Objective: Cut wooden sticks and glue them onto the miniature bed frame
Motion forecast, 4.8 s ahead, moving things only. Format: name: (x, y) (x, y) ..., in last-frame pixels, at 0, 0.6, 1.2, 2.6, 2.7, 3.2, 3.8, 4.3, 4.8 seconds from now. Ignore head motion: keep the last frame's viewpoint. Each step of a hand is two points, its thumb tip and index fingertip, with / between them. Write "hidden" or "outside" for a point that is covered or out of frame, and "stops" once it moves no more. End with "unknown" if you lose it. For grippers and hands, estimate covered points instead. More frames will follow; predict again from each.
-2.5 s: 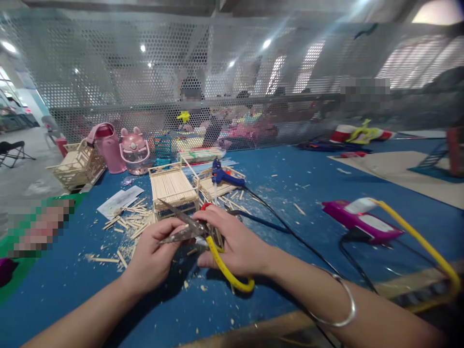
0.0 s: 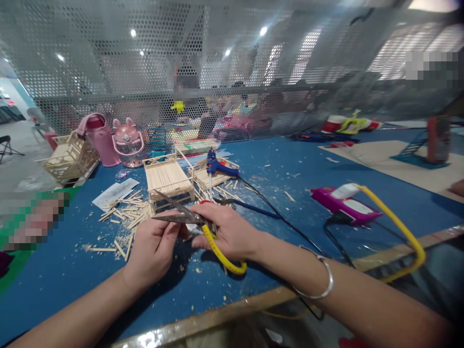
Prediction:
scissors with red and yellow handles: (202, 222) (205, 220) (215, 206) (202, 213) (204, 216) (201, 221) (203, 223) stops
short wooden stick: (183, 221) (185, 218) (193, 220) (179, 211) (179, 213) (182, 221) (184, 223) stops
left hand: (179, 218)/(185, 237) (180, 217)/(186, 233) (192, 223)/(197, 227) (176, 210)/(184, 221) (175, 210)/(184, 222) (177, 221)/(187, 229) (180, 222)/(186, 233) (178, 225)/(185, 232) (177, 226)/(186, 231)
right hand: (191, 248)/(187, 214) (192, 237)/(191, 220) (193, 221)/(194, 205) (188, 240)/(188, 207) (188, 244)/(187, 208) (189, 249)/(186, 208) (192, 260)/(185, 210) (192, 262)/(184, 209) (193, 265)/(188, 215)

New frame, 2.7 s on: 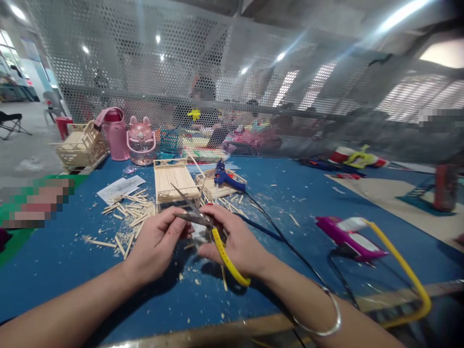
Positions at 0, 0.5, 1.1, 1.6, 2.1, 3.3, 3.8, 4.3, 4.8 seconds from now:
scissors with red and yellow handles: (212, 226) (208, 231) (209, 233) (210, 235) (210, 236) (215, 222) (209, 231) stops
short wooden stick: (188, 218) (189, 227) (191, 230) (192, 230) (191, 233) (198, 232) (190, 225) stops
left hand: (185, 215)/(191, 229) (184, 227)/(194, 236) (187, 228)/(192, 241) (186, 231)/(191, 239) (184, 232)/(192, 238) (196, 237)/(201, 242) (183, 226)/(191, 237) (182, 229)/(192, 238) (182, 230)/(189, 243)
right hand: (193, 252)/(195, 215) (192, 257)/(194, 215) (195, 269)/(193, 216) (194, 272)/(192, 216) (196, 275)/(195, 222) (199, 236)/(197, 221) (193, 265)/(194, 216) (194, 269)/(194, 214) (197, 281)/(193, 216)

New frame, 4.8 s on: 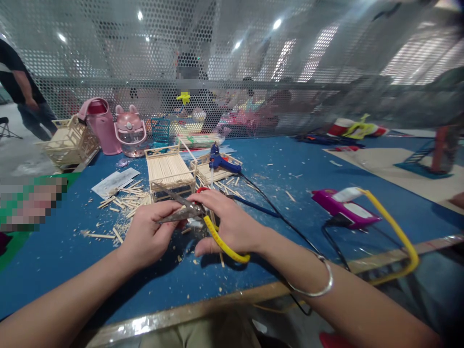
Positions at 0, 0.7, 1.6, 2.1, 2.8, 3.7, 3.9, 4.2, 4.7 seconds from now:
scissors with red and yellow handles: (204, 216) (206, 217) (207, 206) (203, 214) (203, 218) (206, 208) (203, 212) (203, 215) (204, 217)
left hand: (176, 216)/(184, 227) (181, 214)/(184, 229) (178, 202)/(179, 222) (179, 207)/(184, 222) (177, 214)/(184, 227) (180, 205)/(183, 218) (182, 208)/(186, 218) (183, 212)/(186, 226) (181, 215)/(184, 230)
right hand: (193, 261)/(187, 201) (194, 254)/(191, 206) (193, 233)/(191, 204) (188, 252)/(188, 202) (186, 255)/(187, 206) (192, 243)/(191, 198) (189, 251)/(189, 201) (190, 252)/(188, 203) (194, 260)/(188, 205)

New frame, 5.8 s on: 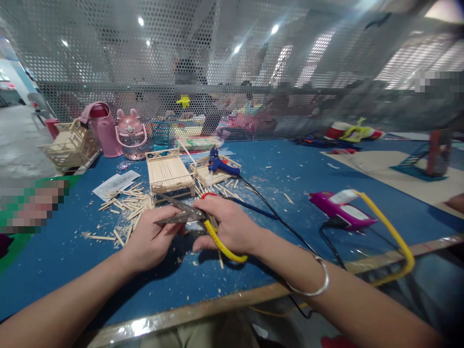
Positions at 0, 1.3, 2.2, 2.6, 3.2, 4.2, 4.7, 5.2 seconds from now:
scissors with red and yellow handles: (204, 219) (209, 202) (209, 203) (206, 208) (205, 216) (207, 207) (216, 201) (215, 196)
short wooden stick: (186, 217) (192, 219) (178, 200) (180, 205) (184, 214) (185, 209) (194, 215) (194, 215)
left hand: (183, 215)/(183, 234) (190, 222)/(199, 222) (180, 201)/(186, 217) (180, 204)/(185, 220) (183, 215)/(184, 232) (189, 210)/(187, 231) (197, 212)/(192, 236) (192, 216)/(199, 213)
right hand: (191, 256)/(191, 210) (190, 216)/(190, 203) (192, 225)/(192, 199) (190, 238)/(190, 199) (192, 251)/(188, 205) (189, 222)/(189, 208) (194, 217)/(195, 198) (192, 214)/(196, 195)

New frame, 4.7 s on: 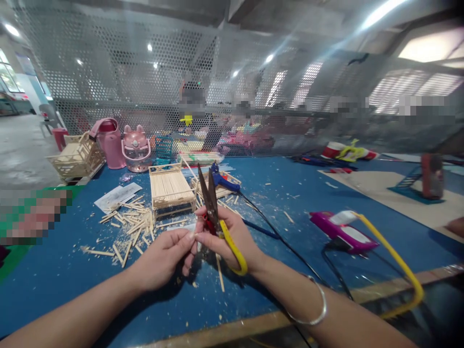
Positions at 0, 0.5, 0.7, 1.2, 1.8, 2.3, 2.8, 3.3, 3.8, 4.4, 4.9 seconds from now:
scissors with red and yellow handles: (217, 218) (215, 214) (215, 214) (207, 218) (201, 227) (201, 229) (201, 227) (202, 224) (203, 196) (206, 207) (207, 209)
short wooden stick: (195, 232) (194, 232) (193, 232) (182, 216) (182, 221) (184, 222) (183, 221) (180, 217) (177, 211) (186, 222) (188, 223)
left hand: (198, 229)/(193, 254) (193, 233)/(200, 230) (192, 234)/(199, 234) (185, 217)/(183, 221) (185, 223)/(186, 225) (186, 220)/(186, 221) (187, 218)/(186, 218) (185, 215)/(184, 217) (182, 209)/(182, 220) (190, 217)/(185, 234) (188, 223)/(195, 236)
right hand: (195, 234)/(196, 214) (193, 231)/(197, 211) (192, 232)/(196, 213) (190, 237)/(193, 213) (185, 257)/(188, 216) (184, 262)/(183, 223) (188, 240)/(188, 219) (194, 242)/(185, 221) (193, 214)/(188, 201) (185, 223)/(191, 199) (185, 225)/(192, 197)

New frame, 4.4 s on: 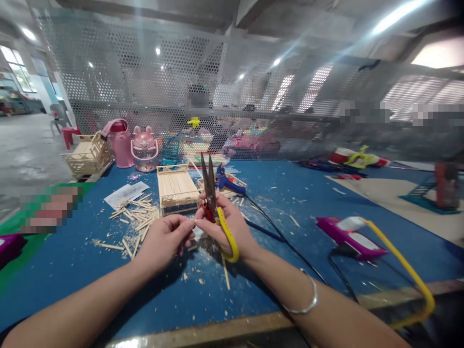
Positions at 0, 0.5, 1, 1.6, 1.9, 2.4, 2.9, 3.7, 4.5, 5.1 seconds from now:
scissors with red and yellow handles: (215, 207) (215, 209) (218, 215) (203, 224) (203, 226) (203, 229) (204, 229) (202, 225) stops
short wooden stick: (195, 220) (196, 222) (196, 223) (185, 217) (183, 220) (183, 223) (183, 221) (182, 220) (182, 212) (183, 218)
left hand: (199, 216)/(193, 232) (197, 221)/(203, 234) (199, 223)/(202, 239) (184, 213)/(192, 220) (184, 217)/(192, 225) (186, 219)/(196, 224) (185, 217)/(192, 224) (184, 215)/(192, 223) (184, 210)/(188, 222) (183, 215)/(189, 223)
right hand: (195, 221)/(199, 199) (194, 223)/(201, 197) (196, 226)/(202, 199) (185, 258)/(187, 213) (185, 259)/(187, 214) (184, 265)/(185, 219) (188, 252)/(187, 227) (187, 262)/(185, 220) (189, 238)/(185, 222) (185, 258)/(186, 217)

